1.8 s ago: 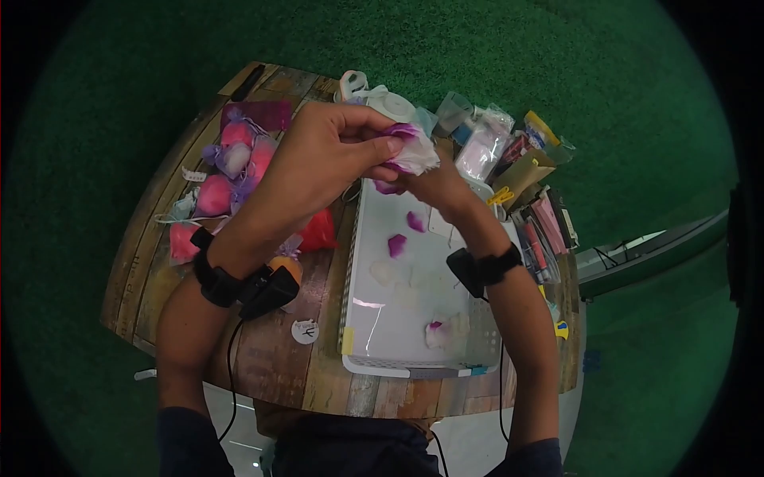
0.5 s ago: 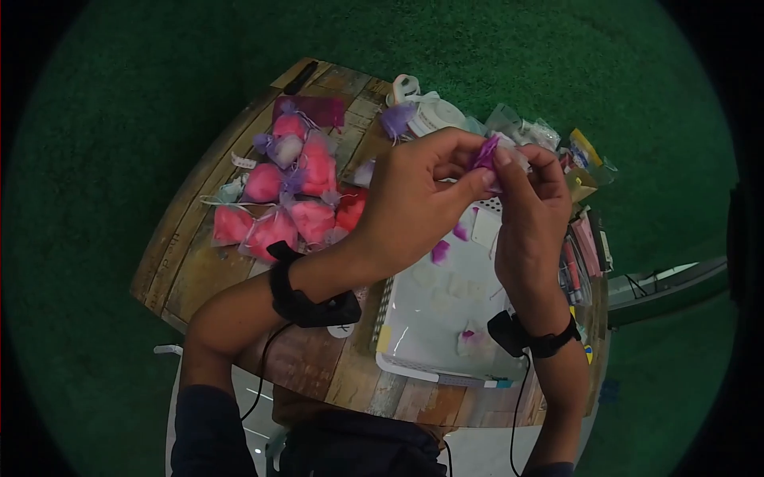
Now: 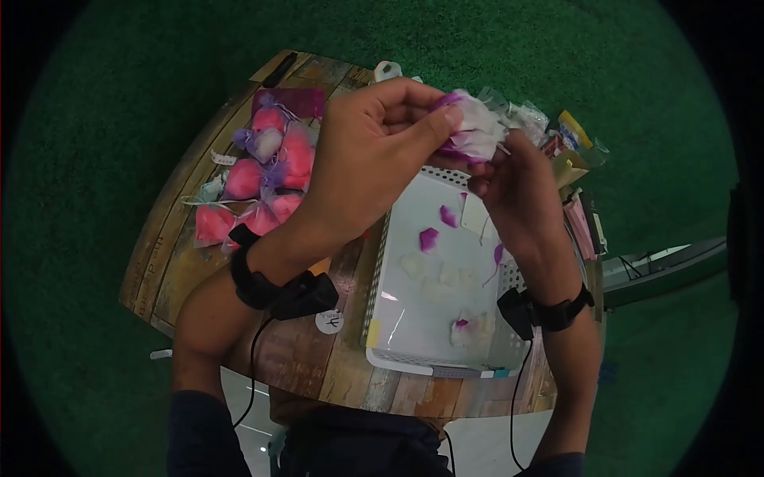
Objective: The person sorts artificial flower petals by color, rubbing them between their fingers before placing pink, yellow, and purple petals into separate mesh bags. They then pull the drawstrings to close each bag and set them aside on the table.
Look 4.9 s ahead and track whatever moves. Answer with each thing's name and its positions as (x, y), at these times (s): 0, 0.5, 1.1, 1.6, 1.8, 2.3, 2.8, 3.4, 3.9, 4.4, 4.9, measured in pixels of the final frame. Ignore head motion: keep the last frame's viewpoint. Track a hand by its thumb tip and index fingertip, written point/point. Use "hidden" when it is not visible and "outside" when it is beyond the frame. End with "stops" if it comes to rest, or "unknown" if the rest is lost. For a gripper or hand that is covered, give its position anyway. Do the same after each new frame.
bunch of purple and white petals: (469, 126) (464, 128) (471, 182) (481, 221) (486, 217) (488, 202) (483, 177) (479, 199) (477, 230) (470, 225) (475, 230)
purple and white petal: (427, 240) (427, 239) (534, 250) (494, 226) (493, 218) hidden hidden hidden hidden hidden hidden
purple and white petal: (448, 216) (448, 216) (448, 216) hidden hidden hidden (448, 216) (538, 160) (494, 205) (478, 212) hidden
left hand: (459, 116)/(464, 112) (455, 114)/(456, 118) (466, 172)/(465, 171) (476, 197)/(478, 201) (482, 190)/(485, 196) (486, 190)/(488, 182) (475, 169)/(478, 157) (477, 186)/(475, 184) (478, 212)/(478, 209) (479, 211)/(480, 207) (497, 208)/(491, 205)
right hand: (496, 128)/(483, 132) (427, 245)/(437, 229) (543, 223)/(534, 214) (499, 206)/(494, 184) (503, 201)/(502, 178) (523, 129)/(512, 141) (446, 217)/(446, 192) (535, 154)/(547, 154) (493, 213)/(506, 201) (493, 232)/(493, 221) (498, 245)/(496, 229)

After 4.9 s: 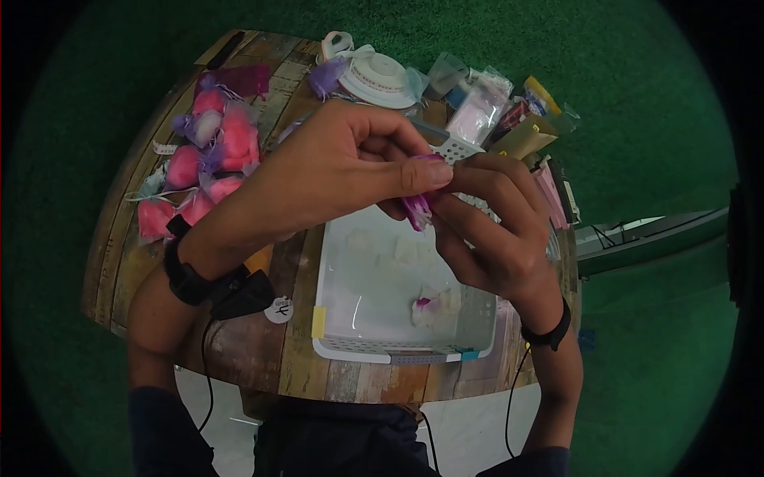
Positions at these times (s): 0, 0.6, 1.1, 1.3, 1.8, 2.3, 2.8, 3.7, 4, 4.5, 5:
bunch of purple and white petals: (419, 200) (423, 151) (421, 143) (423, 145) (412, 139) (392, 142) (393, 139) (404, 153) (424, 180) (441, 222) (445, 226)
purple and white petal: hidden hidden hidden hidden (489, 72) (351, 249) (351, 249) (405, 280) (428, 223) (477, 243) (432, 212)
left hand: (442, 173)/(438, 170) (413, 137)/(417, 124) (414, 131)/(418, 118) (412, 132)/(419, 118) (406, 127)/(411, 116) (396, 136)/(400, 127) (385, 132)/(387, 126) (396, 141)/(401, 127) (420, 190)/(430, 170) (438, 216)/(446, 196) (441, 223)/(448, 196)
right hand: (451, 217)/(445, 198) (438, 189)/(441, 178) (421, 178)/(425, 170) (408, 180)/(411, 167) (516, 85)/(504, 86) (399, 153)/(405, 150) (360, 299)/(367, 275) (413, 271)/(417, 272) (459, 210)/(455, 213) (504, 231)/(489, 229) (466, 209)/(457, 212)

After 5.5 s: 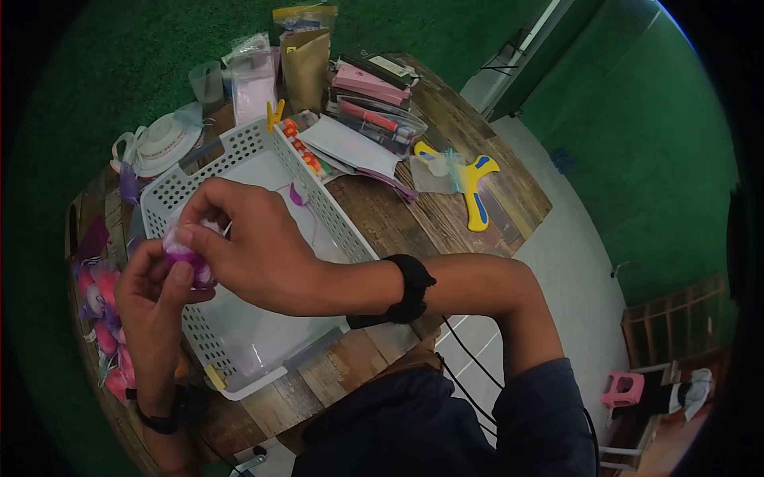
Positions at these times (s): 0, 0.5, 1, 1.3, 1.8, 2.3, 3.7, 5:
bunch of purple and white petals: (191, 254) (185, 246) (187, 261) (172, 254) (179, 256) hidden (195, 275) (185, 263)
purple and white petal: (297, 194) (297, 194) (293, 199) (290, 201) (285, 205) (230, 225) (209, 256) hidden
purple and white petal: (309, 294) (309, 294) (309, 294) (309, 294) (309, 294) (309, 294) (309, 294) (218, 228)
left hand: (182, 259)/(186, 238) (181, 255)/(191, 245) (177, 262)/(187, 255) (161, 258)/(172, 253) (170, 259)/(181, 257) unknown
right hand: (186, 234)/(196, 230) (186, 233)/(193, 215) (180, 236)/(180, 224) (257, 189)/(250, 182) (286, 199)/(285, 199) (186, 206)/(208, 221) (197, 254)/(204, 244) (228, 245)/(225, 239)

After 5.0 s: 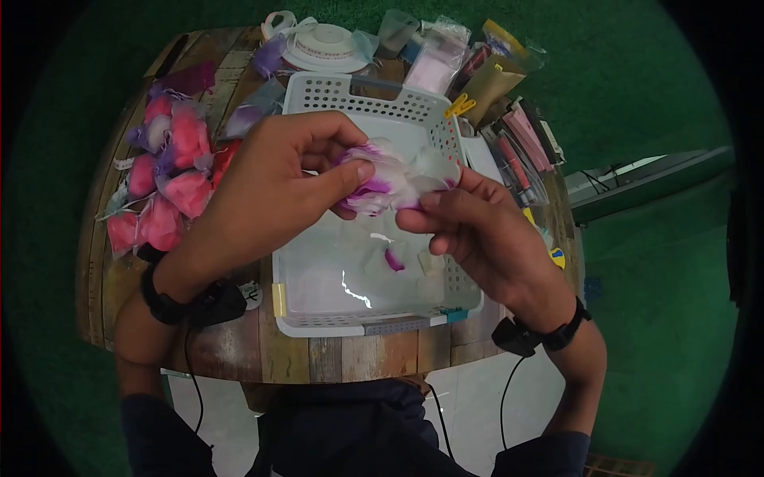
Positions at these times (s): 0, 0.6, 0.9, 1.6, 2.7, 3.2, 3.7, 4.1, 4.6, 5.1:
bunch of purple and white petals: (375, 179) (365, 149) (374, 153) (392, 173) (427, 174) (409, 166) (406, 162) (397, 159) (399, 198) (407, 218)
purple and white petal: (434, 176) (402, 176) (402, 171) (392, 184) hidden hidden hidden hidden hidden hidden
purple and white petal: (395, 259) hidden hidden hidden hidden hidden (396, 257) (407, 259) (382, 231) (401, 223)
left hand: (371, 169)/(371, 164) (369, 152)/(369, 145) (368, 152)/(371, 139) (364, 177)/(371, 142) (393, 200)/(400, 154) (379, 164)/(383, 137) (377, 158)/(385, 122) (379, 157)/(382, 131) (390, 199)/(390, 183) (399, 214)/(403, 204)
right hand: (435, 198)/(429, 190) (424, 190)/(409, 207) (425, 186)/(404, 207) (411, 199)/(381, 216) (418, 195)/(410, 209) (407, 229)/(395, 239) (411, 253)/(426, 244) (429, 245)/(441, 248) (420, 235)/(434, 244) (429, 205)/(432, 175)

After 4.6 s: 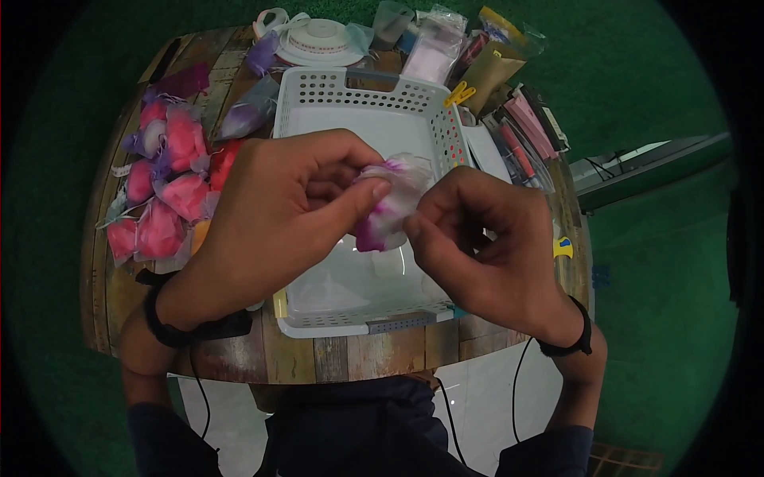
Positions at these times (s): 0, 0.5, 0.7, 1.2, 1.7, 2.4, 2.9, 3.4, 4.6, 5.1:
bunch of purple and white petals: (396, 191) (405, 212) (395, 216) (398, 190) (480, 242) (516, 221) (538, 241) (619, 170) (592, 177) (562, 220)
light blue mesh drawstring bag: (248, 112) (248, 112) (248, 112) (248, 112) (248, 112) (248, 112) (248, 112) (248, 112) (484, 155) (560, 216)
purple and white petal: (382, 227) (401, 218) (396, 218) hidden hidden hidden hidden hidden hidden hidden
left hand: (386, 193)/(386, 176) (396, 208)/(399, 198) (393, 193)/(393, 188) (394, 203)/(395, 172) (466, 235)/(475, 200) (512, 236)/(525, 199) (537, 264)/(533, 240) (263, 85)/(248, 64) (448, 206)/(453, 117) (479, 251)/(518, 156)
right hand: (419, 229)/(435, 238) (427, 197)/(430, 166) (425, 217)/(417, 189) (426, 209)/(426, 169) (507, 249)/(512, 237) (526, 237)/(534, 203) (531, 267)/(535, 220) (633, 171)/(609, 152) (599, 188)/(585, 179) (567, 230)/(575, 217)

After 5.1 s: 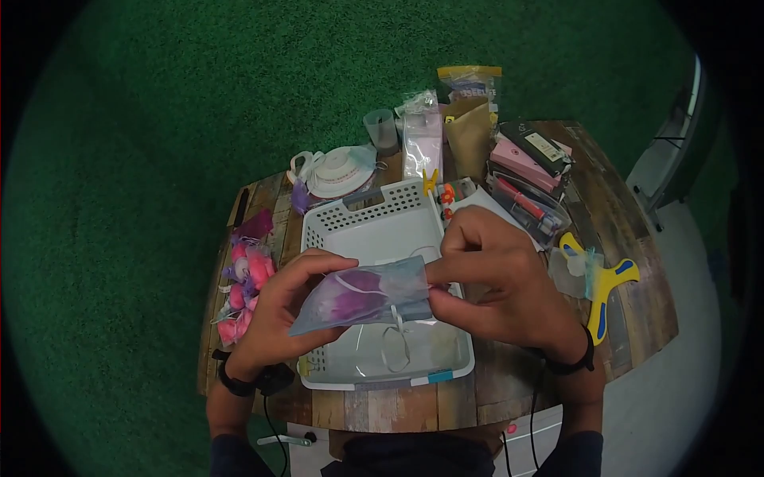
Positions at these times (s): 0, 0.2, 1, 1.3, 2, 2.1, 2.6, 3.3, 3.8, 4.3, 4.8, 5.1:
bunch of purple and white petals: (415, 290) (408, 297) (410, 291) (401, 299) (386, 323) (386, 327) (381, 330) (383, 324) (384, 330) (384, 346) (391, 307) (397, 312)
light blue mesh drawstring bag: (364, 296) (363, 303) (383, 299) (381, 308) (392, 330) (394, 331) (395, 332) (394, 325) (404, 330) (396, 338) (398, 294) (396, 297)
left hand: (341, 328)/(350, 259) (345, 334)/(359, 265) (379, 338)/(375, 259) (375, 345)/(377, 267) (389, 354)/(404, 282) (391, 359)/(407, 287) (399, 358)/(409, 292) (393, 362)/(403, 292) (403, 357)/(417, 296) (415, 378)/(418, 272) (381, 302)/(390, 294) (393, 301)/(403, 306)
right hand: (441, 295)/(436, 281) (433, 300)/(434, 290) (458, 293)/(459, 278) (456, 299)/(450, 283) (419, 341)/(422, 308) (421, 331)/(422, 300) (409, 338)/(404, 307) (447, 351)/(412, 293) (429, 330)/(409, 305) (416, 342)/(390, 315) (486, 302)/(465, 228) (449, 315)/(423, 297)

